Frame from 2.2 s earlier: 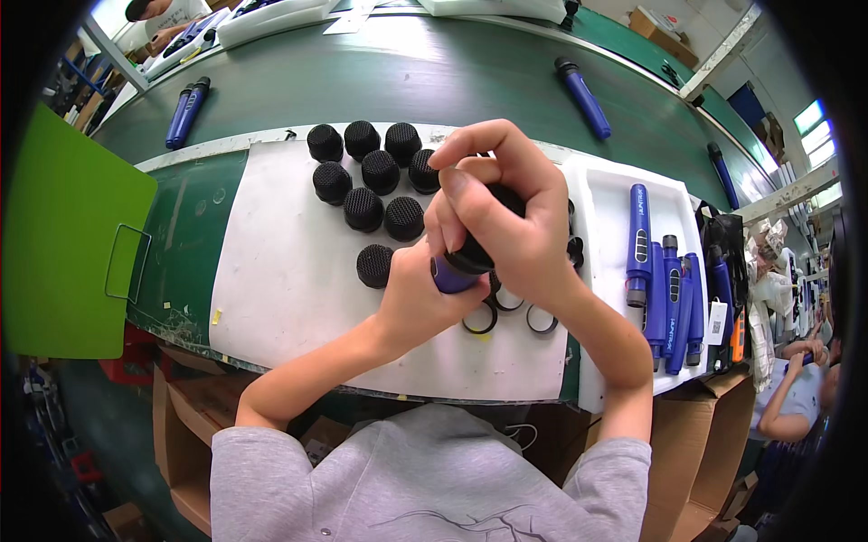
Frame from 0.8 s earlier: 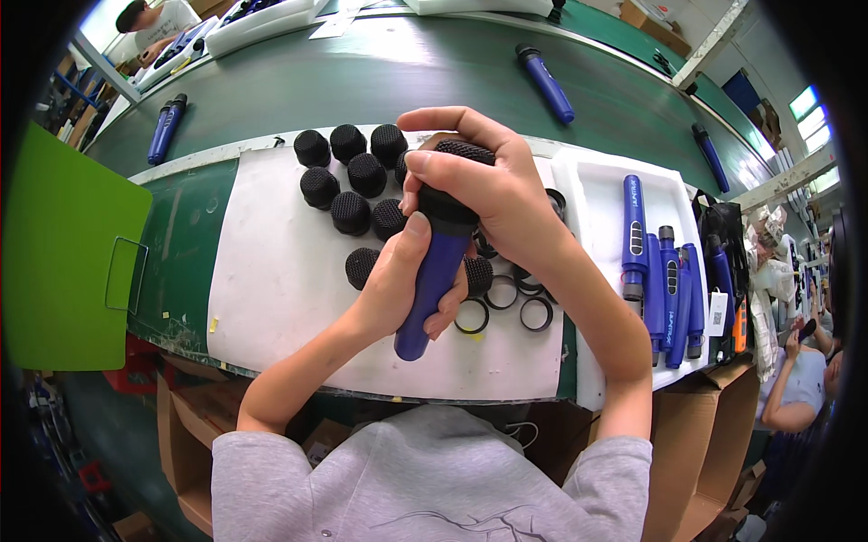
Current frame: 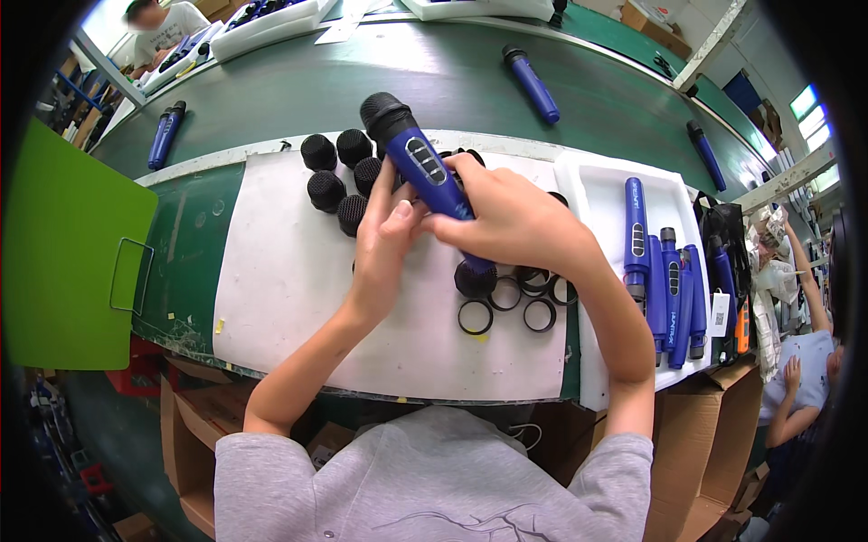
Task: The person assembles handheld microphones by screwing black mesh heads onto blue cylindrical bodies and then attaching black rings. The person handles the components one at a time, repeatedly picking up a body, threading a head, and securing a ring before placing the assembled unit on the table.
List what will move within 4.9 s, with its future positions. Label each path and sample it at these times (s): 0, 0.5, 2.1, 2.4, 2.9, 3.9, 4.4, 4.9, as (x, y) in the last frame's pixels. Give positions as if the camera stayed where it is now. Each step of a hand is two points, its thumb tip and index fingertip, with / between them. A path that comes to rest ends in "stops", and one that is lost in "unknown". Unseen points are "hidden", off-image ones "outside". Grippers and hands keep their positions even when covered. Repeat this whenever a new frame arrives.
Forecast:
blue microphone with black mesh head: (429, 176) (582, 78) (592, 108) (585, 109) stops
blue microphone body: (635, 237) (635, 237) (635, 237) (636, 233) (639, 223) (412, 183) (445, 237) (461, 240)
left hand: (404, 199)/(398, 152) (457, 250)/(470, 223) (479, 272)/(477, 247) (478, 273)/(476, 249) (472, 264)/(475, 247) (371, 188)/(424, 189) (463, 241)/(456, 229) (478, 265)/(470, 236)
right hand: (431, 223)/(454, 180) (557, 94)/(575, 90) (580, 131)/(594, 130) (597, 139)/(614, 131) (611, 179)/(629, 161) (476, 279)/(475, 256) (526, 235)/(528, 221) (526, 147)/(503, 138)

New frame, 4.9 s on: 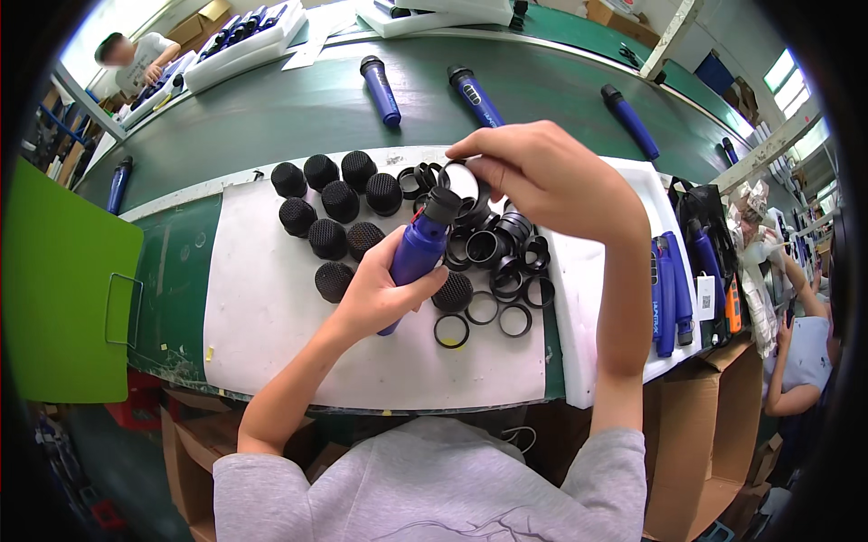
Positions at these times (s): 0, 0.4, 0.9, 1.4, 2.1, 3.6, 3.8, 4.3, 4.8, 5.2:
blue microphone body: (418, 255) (399, 251) (412, 264) (408, 273) (414, 273) (421, 279) (420, 276) (413, 272) (408, 266) (399, 277)
black mesh head: (453, 291) (453, 291) (470, 225) (443, 219) (443, 221) (413, 234) (415, 231) (407, 225) (400, 220) (392, 215)
black ring: (460, 187) (401, 229) (418, 237) hidden hidden hidden hidden hidden hidden hidden
left hand: (446, 276)/(436, 249) (416, 265)/(419, 229) (405, 253)/(434, 229) (440, 263)/(439, 249) (445, 276)/(436, 248) (455, 276)/(440, 252) (455, 274)/(432, 260) (449, 266)/(420, 248) (443, 261)/(418, 246) (442, 259)/(427, 251)
right hand: (476, 157)/(454, 151) (468, 252)/(463, 227) (480, 227)/(488, 203) (447, 221)/(456, 191) (440, 230)/(450, 198) (433, 225)/(434, 208) (432, 221)/(437, 203) (414, 212)/(429, 205) (409, 205)/(424, 203) (414, 197)/(414, 190)

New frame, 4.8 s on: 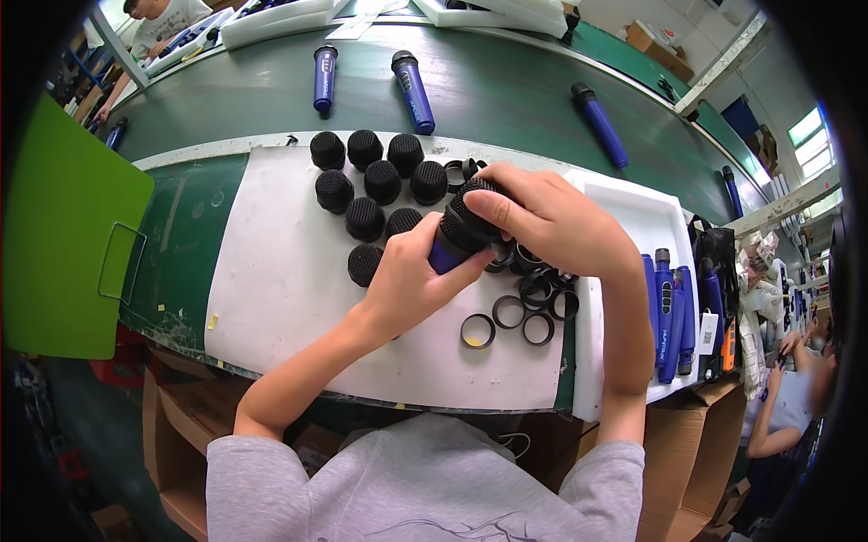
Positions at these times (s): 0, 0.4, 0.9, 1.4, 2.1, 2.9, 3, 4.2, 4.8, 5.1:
black mesh head: (472, 214) (477, 208) (473, 212) (471, 214) (468, 216) (476, 216) (476, 216) (477, 225) stops
right hand: (474, 200)/(478, 199) (485, 193)/(476, 185) (471, 196)/(482, 196) (463, 192)/(481, 198) (462, 200)/(477, 196) (486, 224)/(470, 184) (486, 225)/(473, 187) (465, 209)/(508, 206) (465, 200)/(507, 211) (462, 199)/(495, 207)

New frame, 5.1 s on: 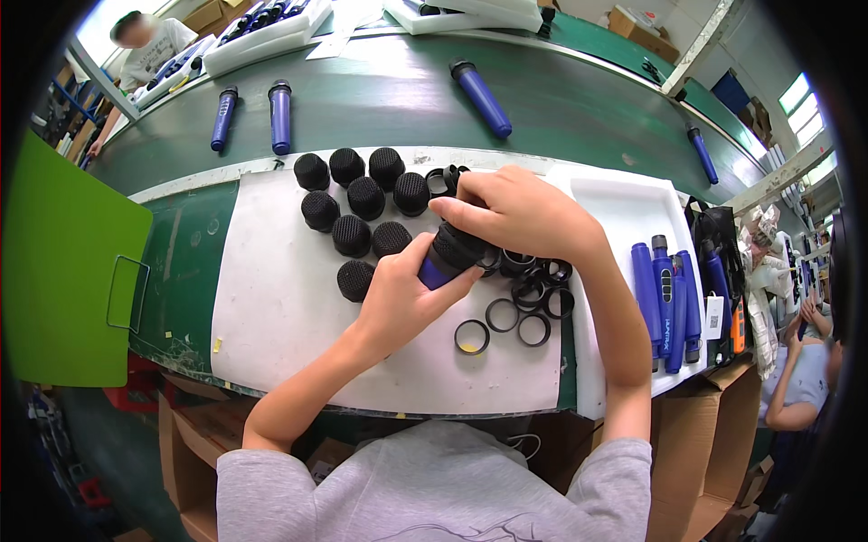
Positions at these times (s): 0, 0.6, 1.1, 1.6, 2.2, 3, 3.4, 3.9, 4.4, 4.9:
blue microphone body: (431, 275) (427, 268) (428, 270) (431, 272) (429, 271) (421, 273) (421, 276) (426, 304) (448, 269) (443, 267)
black mesh head: (461, 237) (454, 227) (455, 230) (457, 233) (458, 229) (453, 222) (451, 223) (452, 211) (481, 200) (468, 196)
black ring: hidden hidden hidden hidden hidden hidden hidden (441, 249) (463, 232) (455, 230)
left hand: (475, 277)/(453, 260) (473, 267)/(444, 250) (473, 268)/(442, 253) (474, 271)/(445, 256) (472, 269)/(445, 255) (474, 267)/(448, 261) (472, 264)/(452, 261) (449, 255)/(469, 259) (477, 286)/(461, 293) (474, 279)/(455, 286)
right hand: (439, 208)/(476, 212) (450, 216)/(458, 193) (441, 215)/(465, 200) (435, 202)/(470, 211) (457, 196)/(457, 198) (453, 228)/(465, 208) (441, 223)/(474, 205) (416, 186)/(398, 170) (428, 166)/(431, 150) (432, 161)/(426, 158)

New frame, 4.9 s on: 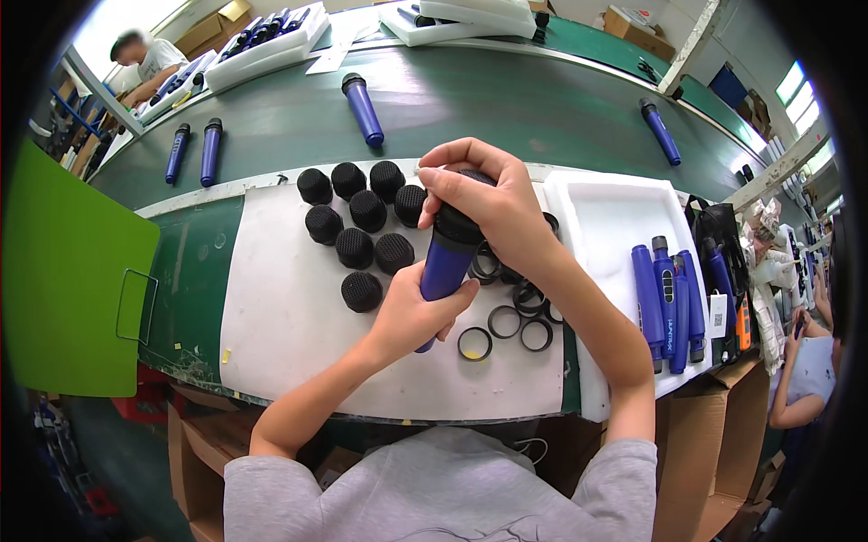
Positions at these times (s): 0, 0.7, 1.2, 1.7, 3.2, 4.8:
blue microphone body: (443, 276) (448, 287) (445, 303) (441, 312) (437, 272) (438, 273)
black mesh head: (464, 207) (475, 214) (477, 222) (488, 222) (462, 210) (462, 207)
black ring: (454, 240) (465, 253) (467, 261) (467, 271) (453, 239) (454, 238)
left hand: (474, 287)/(456, 295) (477, 312)/(461, 307) (469, 332)/(461, 329) (458, 344)/(448, 345) (466, 288)/(451, 296) (466, 287)/(447, 299)
right hand: (427, 175)/(423, 172) (444, 194)/(431, 185) (462, 198)/(436, 185) (480, 202)/(436, 159) (444, 177)/(427, 175) (437, 182)/(421, 172)

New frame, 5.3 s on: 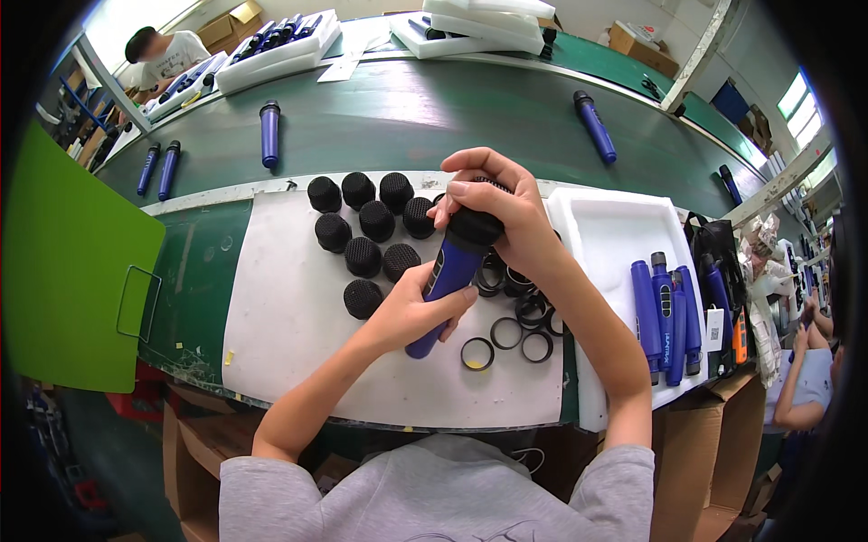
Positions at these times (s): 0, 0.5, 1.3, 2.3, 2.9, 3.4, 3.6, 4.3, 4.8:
blue microphone body: (445, 286) (437, 323) (432, 310) (430, 304) (432, 323) (432, 319) (432, 320) (425, 298) (428, 297)
black mesh head: (479, 214) (460, 246) (455, 242) (456, 237) (469, 238) (460, 239) (458, 237) (456, 229) (467, 236)
black ring: (465, 243) (454, 282) (448, 271) hidden hidden hidden hidden (444, 255) (455, 261)
left hand: (476, 295)/(462, 296) (483, 308)/(467, 317) (473, 298)/(455, 312) (467, 267)/(457, 268) (456, 270)/(473, 289) (465, 276)/(458, 244) (464, 277)/(457, 245) (469, 268)/(457, 262) (478, 279)/(462, 272)
right hand: (458, 189)/(442, 171) (441, 238)/(409, 221) (438, 221)/(414, 218) (441, 216)/(419, 211) (451, 222)/(435, 218) (442, 221)/(428, 217) (443, 219)/(429, 217) (446, 194)/(424, 180) (490, 245)/(458, 204)

